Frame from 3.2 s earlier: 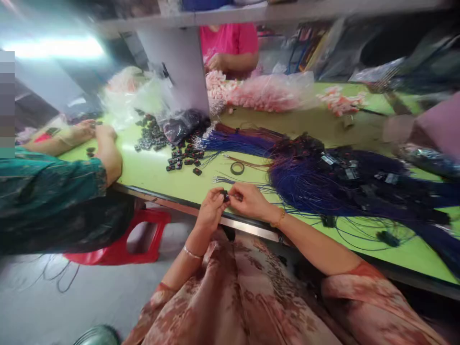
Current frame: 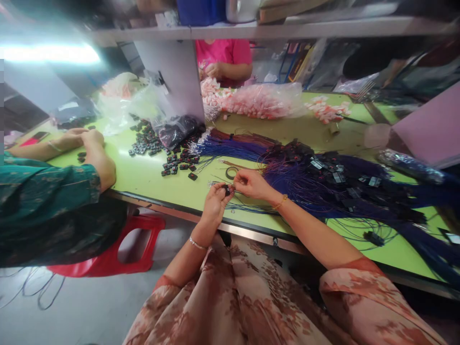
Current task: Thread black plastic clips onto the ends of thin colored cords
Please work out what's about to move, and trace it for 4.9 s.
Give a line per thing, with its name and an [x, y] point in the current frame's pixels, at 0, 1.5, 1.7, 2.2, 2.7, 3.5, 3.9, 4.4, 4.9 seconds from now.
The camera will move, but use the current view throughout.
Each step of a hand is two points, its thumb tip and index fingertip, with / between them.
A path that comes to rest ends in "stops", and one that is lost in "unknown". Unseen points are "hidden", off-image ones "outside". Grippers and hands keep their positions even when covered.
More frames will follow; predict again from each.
black plastic clip: [227, 190] [233, 189] [244, 180] hidden hidden hidden hidden hidden hidden
black plastic clip: [193, 176] [193, 176] [193, 176] [193, 176] [191, 180] [212, 193] [221, 198] [224, 199] [225, 202]
left hand: [227, 187]/[223, 186] [235, 186]/[228, 185] [230, 184]/[229, 185] [215, 184]/[218, 181] [193, 184]/[196, 181] [213, 195]/[211, 189] [222, 200]/[220, 192] [225, 203]/[221, 195] [229, 205]/[222, 200]
right hand: [235, 186]/[237, 187] [235, 191]/[233, 184] [252, 184]/[245, 169] [298, 167]/[305, 156] [285, 173]/[283, 172] [230, 201]/[230, 203] [230, 204]/[232, 207] [233, 205]/[234, 207] [231, 206]/[232, 211]

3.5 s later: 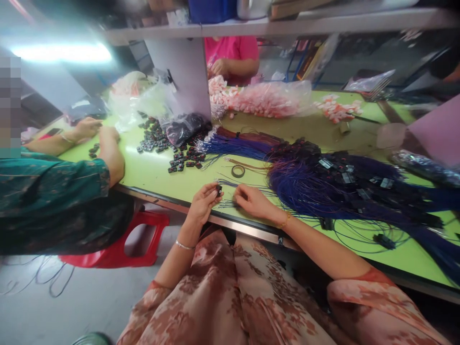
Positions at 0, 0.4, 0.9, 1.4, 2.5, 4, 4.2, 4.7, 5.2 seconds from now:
black plastic clip: [218, 190] [227, 195] [230, 196] [231, 199] [234, 195] stops
thin black cord: [234, 201] [235, 198] [236, 201] hidden hidden [256, 203] stops
left hand: [219, 192]/[216, 186] [227, 197]/[226, 189] [230, 200]/[227, 193] [235, 202]/[227, 197] [235, 197]/[230, 192] stops
right hand: [236, 198]/[236, 200] [236, 201]/[237, 204] [238, 202]/[239, 205] [236, 203]/[237, 208] [240, 192]/[240, 194] [248, 168]/[246, 170] [250, 167]/[250, 168] [248, 165]/[248, 165] [250, 167]/[249, 164]

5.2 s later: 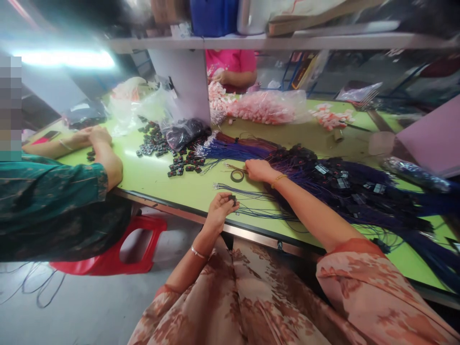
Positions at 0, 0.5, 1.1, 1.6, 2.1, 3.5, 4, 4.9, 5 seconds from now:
black plastic clip: hidden hidden [181, 170] [181, 170] [181, 170] [181, 170] [178, 185] [212, 194] [211, 195]
thin brown cord: [243, 171] [236, 167] [243, 186] [243, 189] [241, 191] hidden hidden hidden hidden
left hand: [236, 200]/[230, 196] [236, 200]/[230, 196] [236, 192]/[230, 189] [239, 192]/[233, 189] [239, 192]/[232, 189] [178, 179]/[179, 168] [179, 185]/[180, 184] [212, 195]/[209, 189] [212, 195]/[210, 190]
right hand: [249, 171]/[248, 169] [238, 167]/[238, 168] [244, 188]/[245, 189] [244, 191]/[245, 192] [241, 192]/[242, 194] [281, 181]/[285, 162] [245, 203]/[244, 206] [234, 203]/[234, 205] [236, 201]/[234, 204]

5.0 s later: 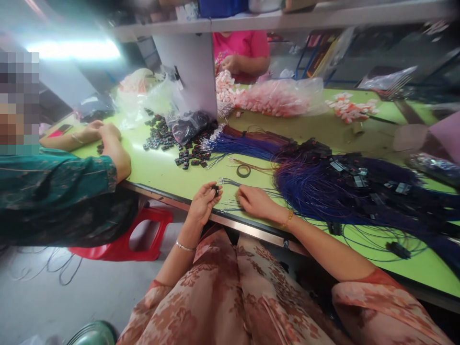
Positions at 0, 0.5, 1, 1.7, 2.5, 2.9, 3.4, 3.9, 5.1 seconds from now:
black plastic clip: [216, 190] [228, 197] [230, 197] [231, 198] [229, 199] [230, 198] stops
thin black cord: [235, 199] [235, 197] [236, 197] [243, 201] [253, 206] [252, 206] hidden hidden hidden
left hand: [216, 190]/[214, 185] [226, 195]/[226, 190] [229, 197]/[228, 192] [234, 197]/[228, 196] [235, 200]/[229, 197] [235, 199]/[230, 196] stops
right hand: [241, 197]/[239, 199] [237, 200]/[239, 203] [237, 198]/[241, 203] [238, 202]/[236, 205] [248, 183]/[247, 184] [230, 183]/[230, 185] [241, 194]/[242, 199] [240, 196]/[243, 203] [237, 200]/[237, 202]

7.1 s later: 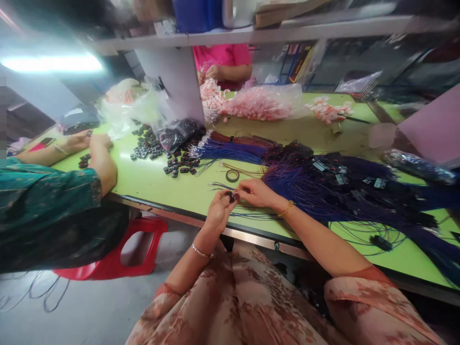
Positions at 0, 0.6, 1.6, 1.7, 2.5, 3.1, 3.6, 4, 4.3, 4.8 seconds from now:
left hand: [231, 196]/[227, 193] [234, 195]/[230, 193] [237, 195]/[234, 193] [238, 196]/[235, 193] [234, 191]/[232, 185] [242, 196]/[235, 184] [243, 181]/[237, 168] [240, 185]/[232, 177] [239, 186]/[230, 174] [239, 187]/[229, 171]
right hand: [238, 193]/[244, 197] [238, 194]/[242, 197] [239, 195]/[241, 198] [240, 196]/[242, 199] [267, 169]/[264, 156] [275, 167]/[272, 160] [286, 162]/[286, 160] [311, 159]/[314, 158] [298, 158]/[310, 144] [288, 170]/[279, 164]

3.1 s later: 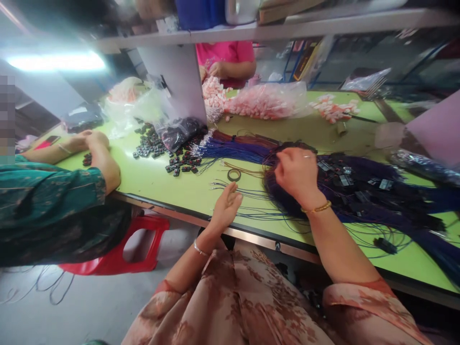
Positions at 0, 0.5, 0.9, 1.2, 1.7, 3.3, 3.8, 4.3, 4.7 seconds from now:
left hand: [243, 196]/[236, 183] [244, 181]/[238, 168] [241, 184]/[233, 177] [241, 186]/[231, 174] [240, 186]/[230, 170] unknown
right hand: [277, 167]/[274, 159] [288, 162]/[289, 160] [314, 158]/[317, 158] [300, 158]/[313, 144] [290, 170]/[281, 163] [250, 183]/[250, 180] [229, 203]/[233, 206] [229, 205]/[230, 208] [230, 203]/[229, 205]

